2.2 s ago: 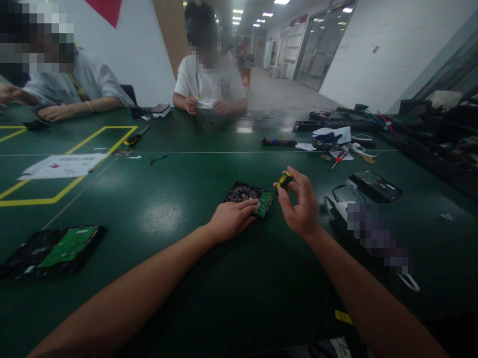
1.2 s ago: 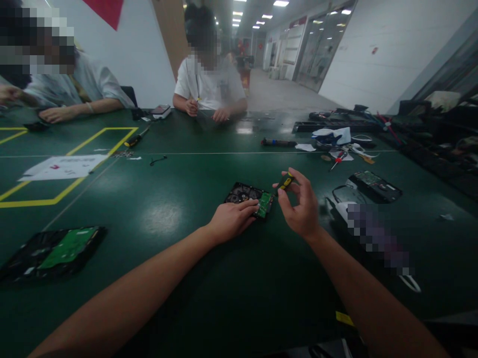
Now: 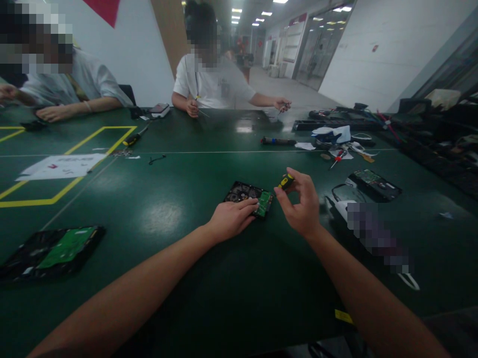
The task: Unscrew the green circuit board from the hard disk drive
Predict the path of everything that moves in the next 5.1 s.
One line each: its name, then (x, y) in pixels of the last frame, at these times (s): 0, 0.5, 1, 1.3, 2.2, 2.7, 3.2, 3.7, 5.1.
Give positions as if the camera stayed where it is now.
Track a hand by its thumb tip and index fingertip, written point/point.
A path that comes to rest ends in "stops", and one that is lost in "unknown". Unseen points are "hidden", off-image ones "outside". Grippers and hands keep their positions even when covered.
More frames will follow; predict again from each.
left hand: (254, 217)/(258, 207) (254, 217)/(258, 207) (254, 217)/(258, 207) (254, 217)/(258, 207) (254, 217)/(258, 207) (254, 217)/(259, 207) (254, 218)/(258, 207) (253, 217)/(258, 207) (265, 221)/(258, 208)

